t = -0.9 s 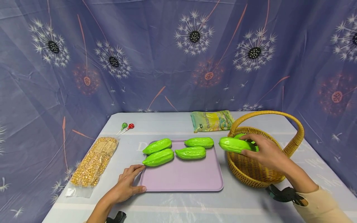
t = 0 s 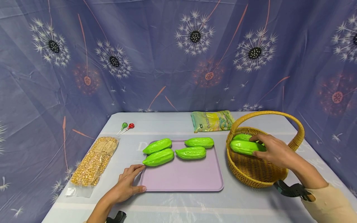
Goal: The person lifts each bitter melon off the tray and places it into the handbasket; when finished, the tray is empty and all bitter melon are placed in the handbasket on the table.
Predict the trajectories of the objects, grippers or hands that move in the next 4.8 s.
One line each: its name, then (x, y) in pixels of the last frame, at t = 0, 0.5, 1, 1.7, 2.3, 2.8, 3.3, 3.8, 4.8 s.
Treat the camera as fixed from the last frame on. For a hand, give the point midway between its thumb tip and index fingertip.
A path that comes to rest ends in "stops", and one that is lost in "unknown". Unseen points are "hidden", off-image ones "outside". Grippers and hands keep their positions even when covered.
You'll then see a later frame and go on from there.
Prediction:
green bitter melon: (248, 147) (246, 147) (245, 148) (245, 153) (245, 155) (246, 156) stops
right hand: (253, 148) (252, 146) (249, 149) (248, 154) (248, 158) (249, 160) (247, 159) (247, 158) (245, 152)

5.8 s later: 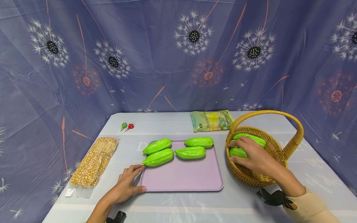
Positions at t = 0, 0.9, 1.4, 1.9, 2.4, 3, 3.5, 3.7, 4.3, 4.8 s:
right hand: (232, 154) (206, 158) (198, 154) (195, 153) (194, 153) (193, 154) (193, 155) (193, 155) (195, 154) (202, 153)

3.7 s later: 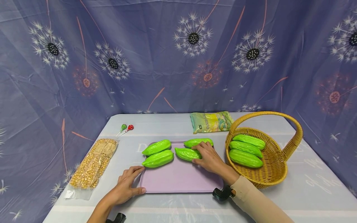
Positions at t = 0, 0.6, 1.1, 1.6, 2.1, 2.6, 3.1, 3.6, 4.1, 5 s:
green bitter melon: (190, 155) (191, 153) (197, 153) (208, 154) (223, 156) (238, 156) (248, 159) (250, 165) (251, 169) (250, 170)
right hand: (193, 156) (195, 155) (201, 154) (213, 154) (229, 155) (245, 156) (255, 161) (258, 165) (257, 169) (256, 173)

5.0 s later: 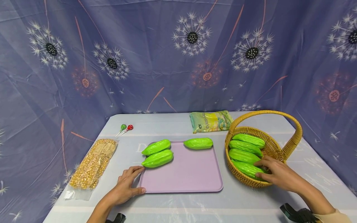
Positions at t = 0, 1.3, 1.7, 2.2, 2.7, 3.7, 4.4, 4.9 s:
right hand: (256, 172) (253, 166) (247, 162) (234, 158) (216, 158) (196, 147) (195, 144) (194, 143)

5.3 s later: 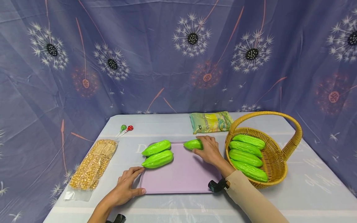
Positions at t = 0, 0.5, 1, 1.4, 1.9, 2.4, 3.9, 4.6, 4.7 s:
green bitter melon: (197, 145) (196, 150) (196, 160) (195, 164) (197, 166) (198, 166) (223, 155) (244, 155) (247, 155)
right hand: (195, 144) (194, 151) (195, 161) (196, 165) (199, 169) (202, 169) (231, 161) (253, 162) (255, 162)

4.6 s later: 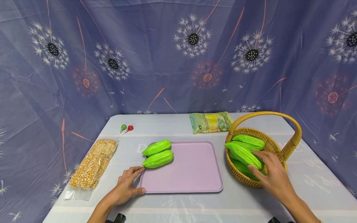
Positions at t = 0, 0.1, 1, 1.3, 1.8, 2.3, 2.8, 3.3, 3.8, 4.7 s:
green bitter melon: (244, 155) (247, 155) (259, 156) (260, 156) (262, 156) (263, 156) (267, 158) stops
right hand: (253, 162) (255, 162) (266, 160) (266, 161) (267, 164) (268, 163) (270, 163) (272, 164) (269, 163) (243, 160)

